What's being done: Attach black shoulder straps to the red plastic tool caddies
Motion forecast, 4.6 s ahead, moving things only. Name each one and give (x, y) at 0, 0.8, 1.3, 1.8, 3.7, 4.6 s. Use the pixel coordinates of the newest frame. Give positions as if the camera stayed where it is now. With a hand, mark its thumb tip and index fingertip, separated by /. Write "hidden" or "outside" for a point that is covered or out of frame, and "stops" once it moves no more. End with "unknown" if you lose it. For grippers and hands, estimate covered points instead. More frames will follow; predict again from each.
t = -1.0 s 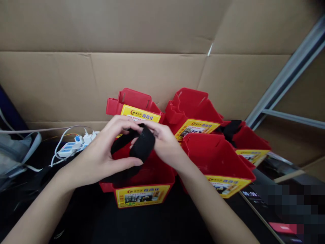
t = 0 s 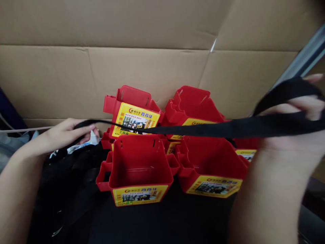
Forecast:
red plastic tool caddy with yellow label: (139, 169) (139, 169) (139, 169) (139, 169) (138, 175) (134, 181)
black shoulder strap with metal rings: (208, 129) (215, 126) (177, 178) (147, 221) (173, 188) (174, 199)
left hand: (104, 132)/(108, 135) (112, 142)/(98, 149) unknown
right hand: (305, 79)/(301, 90) (231, 88)/(229, 112) unknown

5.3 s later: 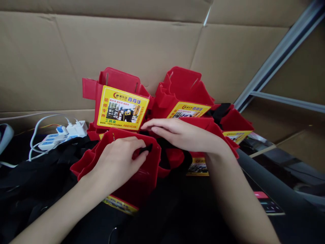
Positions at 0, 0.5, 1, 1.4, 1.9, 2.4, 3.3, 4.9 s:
red plastic tool caddy with yellow label: (127, 178) (128, 171) (128, 172) (130, 174) (130, 177) (130, 176) (133, 183) (129, 186)
black shoulder strap with metal rings: (165, 190) (136, 175) (108, 162) (106, 163) (115, 160) (118, 177) (127, 184) (128, 172)
right hand: (153, 134)/(139, 133) (156, 144)/(137, 144) (141, 154)/(129, 139) (139, 142)/(129, 140) (137, 127)/(129, 130) (132, 130)/(126, 128) (127, 142)/(118, 135) (150, 126)/(145, 127)

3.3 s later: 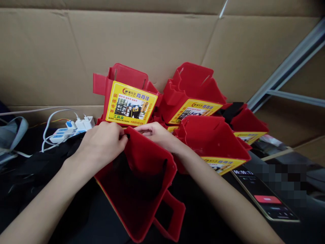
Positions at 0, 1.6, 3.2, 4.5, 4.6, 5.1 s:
red plastic tool caddy with yellow label: (138, 180) (136, 182) hidden (106, 181) (106, 181) (110, 186)
black shoulder strap with metal rings: (135, 180) (135, 168) (148, 157) (143, 138) (142, 139) (160, 169)
left hand: (125, 133)/(120, 143) (111, 159)/(119, 154) unknown
right hand: (134, 138)/(126, 131) (158, 124)/(152, 124) (150, 135)/(144, 125) (160, 134)/(152, 133) (162, 136)/(154, 135) (202, 170)/(187, 164)

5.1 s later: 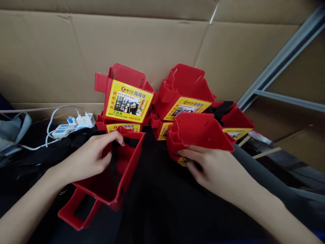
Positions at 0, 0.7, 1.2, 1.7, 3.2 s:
red plastic tool caddy with yellow label: (111, 171) (104, 167) (117, 161) (119, 159) (118, 162)
black shoulder strap with metal rings: (155, 159) (150, 156) (174, 150) (159, 157) (146, 150)
left hand: (107, 151)/(123, 146) (122, 190)/(146, 172) (112, 189)/(143, 181) (126, 192)/(148, 193) (120, 165)/(118, 177)
right hand: (191, 159)/(179, 155) (153, 147)/(147, 140) (210, 154)/(200, 147) (161, 156)/(159, 144) (153, 140)/(152, 144)

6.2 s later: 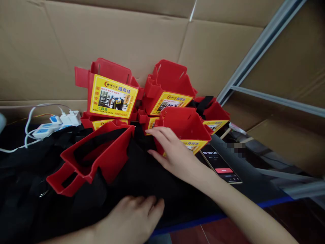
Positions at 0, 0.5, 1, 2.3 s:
red plastic tool caddy with yellow label: (94, 156) (94, 156) (94, 156) (102, 174)
black shoulder strap with metal rings: (133, 166) (149, 169) (172, 165) (222, 131)
left hand: (146, 210)/(161, 202) (157, 177)/(155, 184) (168, 165)/(161, 175) (102, 150)/(104, 128)
right hand: (153, 149)/(148, 136) (183, 212)/(177, 213) (172, 176)/(171, 173) (284, 85)/(294, 89)

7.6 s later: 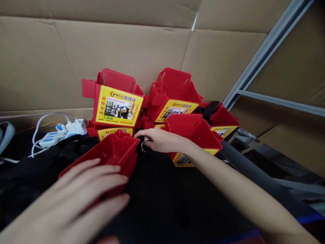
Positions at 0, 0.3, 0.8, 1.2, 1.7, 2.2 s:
red plastic tool caddy with yellow label: (106, 163) (96, 160) (93, 164) (92, 182) stops
black shoulder strap with metal rings: (142, 149) (145, 150) (150, 159) (158, 162) (148, 149) (175, 115)
left hand: (114, 209)/(134, 198) (119, 183)/(129, 179) (152, 186)/(140, 182) (153, 148)/(149, 151) (142, 129)/(153, 132) (140, 141)/(144, 136)
right hand: (145, 140)/(135, 136) (153, 149)/(146, 145) (164, 166)/(151, 153) (170, 184)/(167, 186) (154, 147)/(146, 145) (209, 79)/(201, 77)

